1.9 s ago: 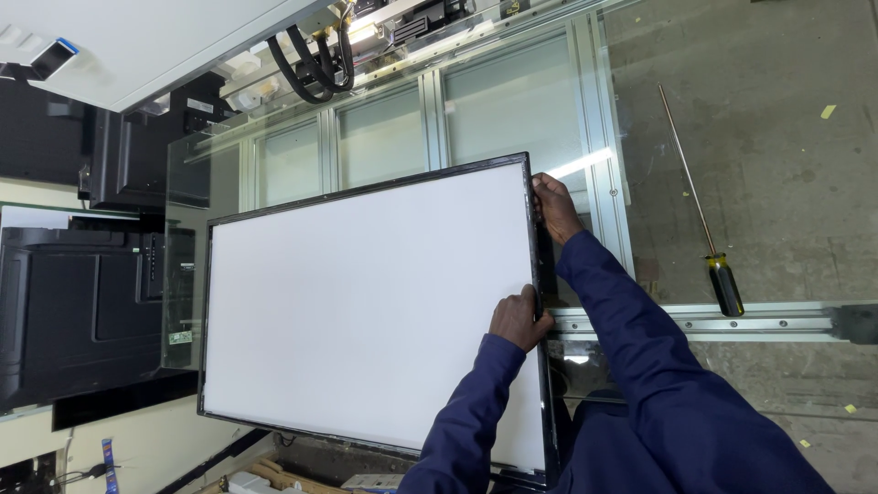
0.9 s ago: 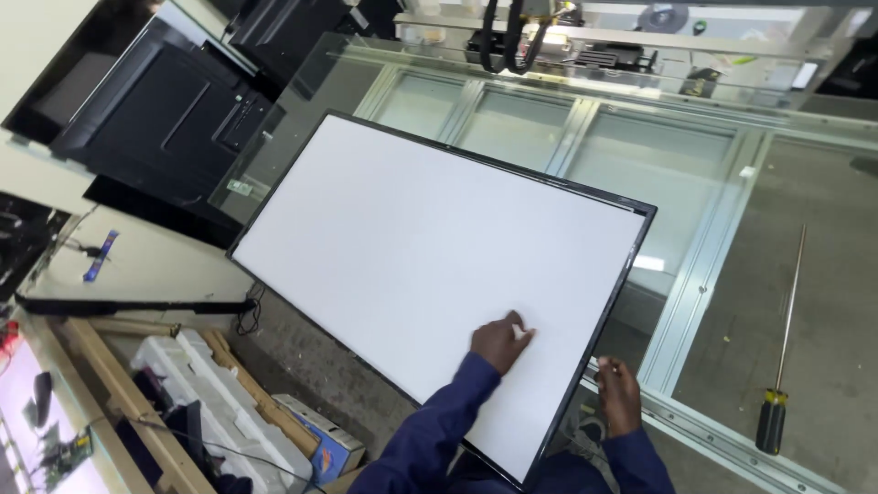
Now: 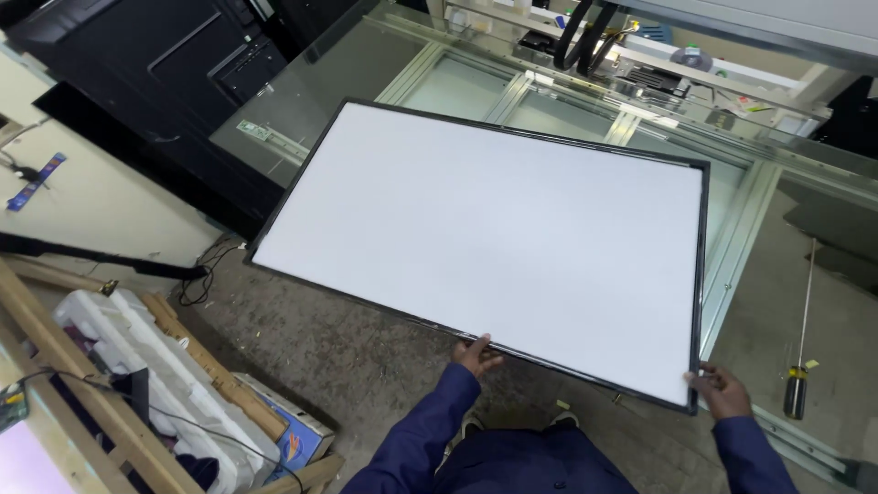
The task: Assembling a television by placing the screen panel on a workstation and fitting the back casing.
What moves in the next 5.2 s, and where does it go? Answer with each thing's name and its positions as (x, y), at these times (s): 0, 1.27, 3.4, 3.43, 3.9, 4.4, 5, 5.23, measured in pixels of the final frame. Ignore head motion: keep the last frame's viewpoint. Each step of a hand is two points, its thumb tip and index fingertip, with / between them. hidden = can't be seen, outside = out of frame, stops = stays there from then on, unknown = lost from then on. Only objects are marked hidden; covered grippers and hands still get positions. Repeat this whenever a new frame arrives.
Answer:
TV screen panel with white face and dark back: (494, 240) (466, 246) (596, 364) (600, 364) (642, 357) (645, 350) (638, 310) (635, 304)
thin black TV bezel frame: (494, 240) (466, 247) (598, 367) (602, 366) (643, 359) (647, 354) (638, 310) (635, 302)
left hand: (486, 335)/(465, 338) (274, 360)/(282, 371) outside outside (491, 481)/(481, 470) (515, 405)/(511, 395) (382, 306)/(387, 300) (376, 233)/(377, 224)
right hand: (687, 374)/(696, 365) (542, 346)/(548, 343) outside outside outside outside (829, 452)/(867, 490) unknown

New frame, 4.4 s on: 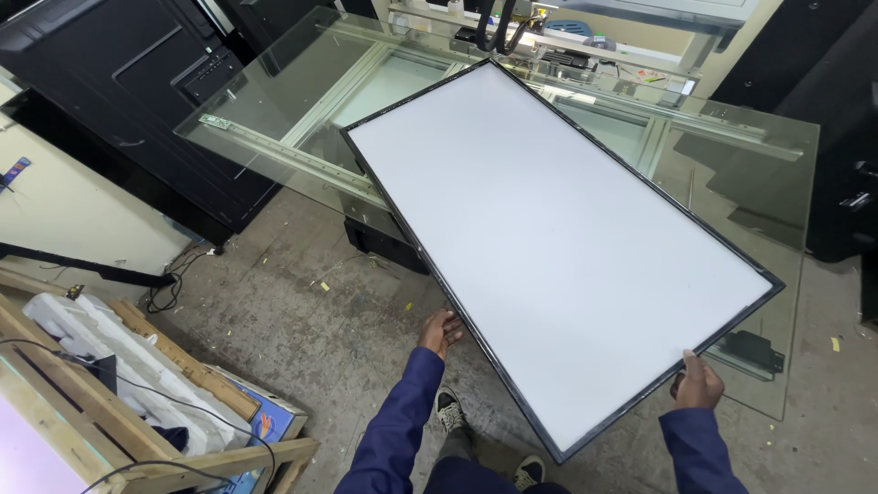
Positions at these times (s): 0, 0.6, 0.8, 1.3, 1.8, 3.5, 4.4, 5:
TV screen panel with white face and dark back: (542, 240) (551, 232) (553, 232) (555, 232) (515, 183) (404, 117) (404, 117) hidden
thin black TV bezel frame: (542, 240) (574, 249) (570, 250) (562, 250) (537, 246) (495, 199) outside outside
left hand: (448, 312)/(447, 309) (331, 245)/(336, 241) (324, 186)/(325, 179) (369, 118)/(353, 112) (346, 130)/(347, 128) (254, 44)/(260, 55) outside outside
right hand: (687, 351)/(702, 383) (704, 321)/(732, 343) unknown

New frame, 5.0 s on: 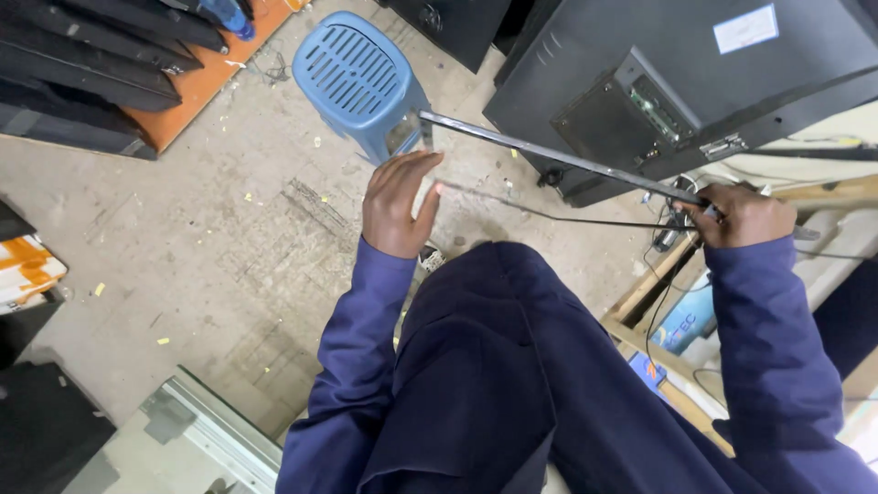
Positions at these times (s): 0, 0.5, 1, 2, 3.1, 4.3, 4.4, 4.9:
thin black TV bezel frame: (583, 192) (649, 131) (636, 69) (632, 90) stops
small flat metal pry blade: (804, 233) hidden hidden hidden (759, 456) outside outside outside
left hand: (437, 182)/(441, 156) (417, 160)/(424, 154) (502, 125)/(515, 111) (653, 212)/(648, 209) (744, 429)/(738, 427) (877, 486)/(870, 488) (872, 490)/outside outside
right hand: (677, 203)/(708, 204) (735, 120)/(761, 128) (772, 37)/(795, 30) (680, 215)/(669, 213) (755, 472)/(742, 472) (872, 477)/(867, 477) (875, 484)/(876, 480) outside

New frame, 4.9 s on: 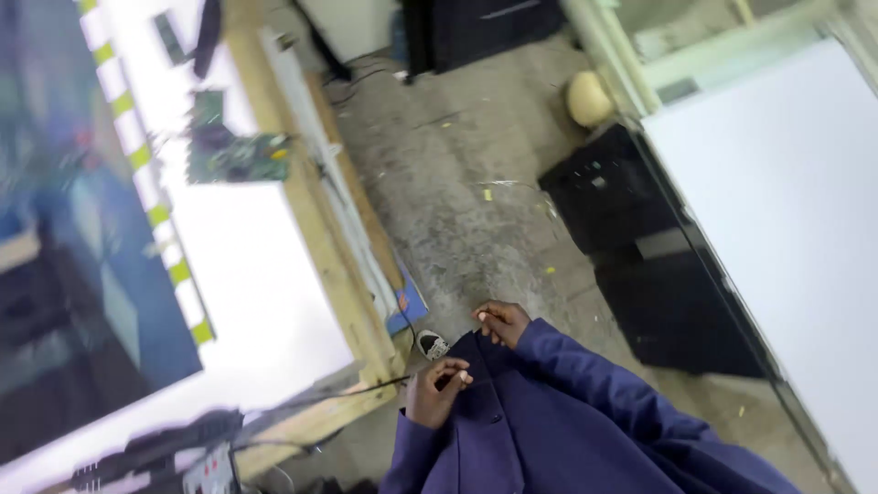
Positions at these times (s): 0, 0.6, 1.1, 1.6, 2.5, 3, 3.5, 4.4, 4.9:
TV screen panel with white face and dark back: (789, 226) (789, 226) (789, 226) outside outside outside outside outside outside
left hand: (463, 372)/(467, 367) (588, 360)/(586, 352) (675, 302)/(665, 297) (716, 228)/(720, 230) (761, 231)/(752, 224) (795, 218)/(796, 217) outside outside outside
right hand: (481, 314)/(473, 317) (613, 329)/(610, 325) (769, 365)/(776, 367) (788, 390)/(802, 384) (831, 382)/(836, 372) outside outside outside outside

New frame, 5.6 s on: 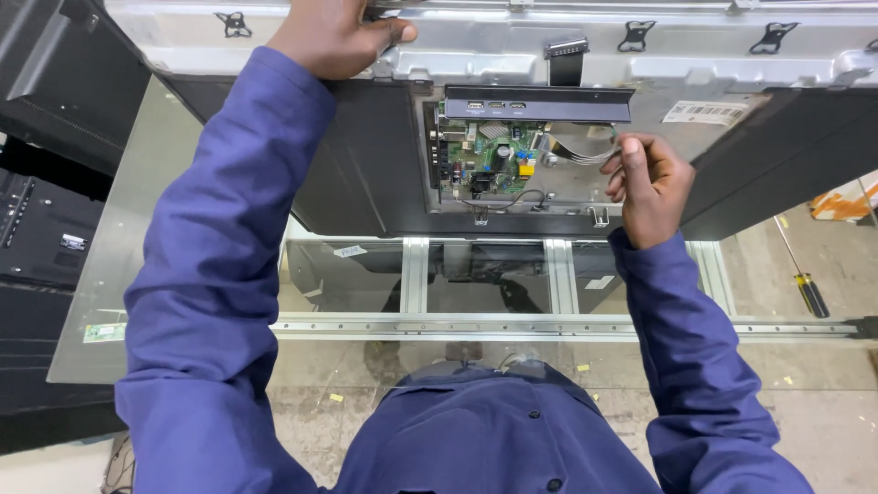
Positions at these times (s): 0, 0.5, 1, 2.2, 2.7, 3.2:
right hand: (631, 139)/(616, 144) (607, 144)/(588, 152) (604, 132)/(580, 142) (617, 169)/(598, 161) (565, 196)/(552, 188) (552, 202)/(538, 193)

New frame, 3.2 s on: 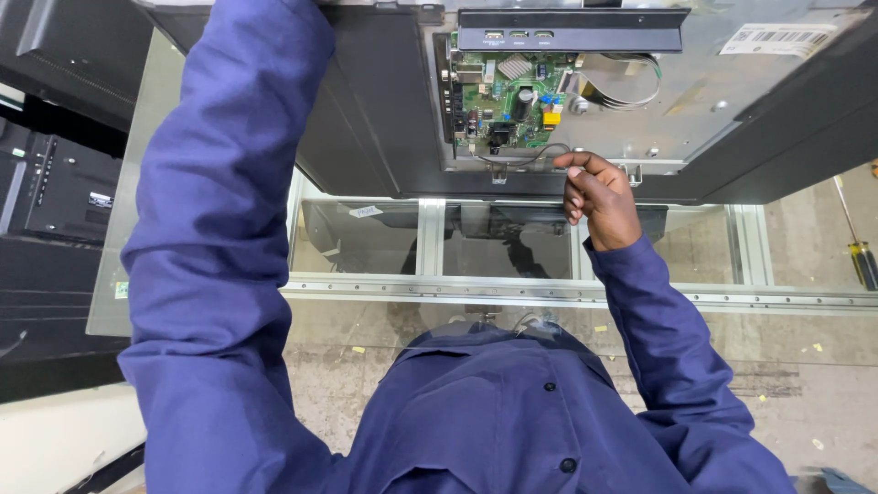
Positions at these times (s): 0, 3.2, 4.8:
right hand: (570, 172)/(555, 162) (552, 287)/(543, 280) (543, 301)/(534, 293)

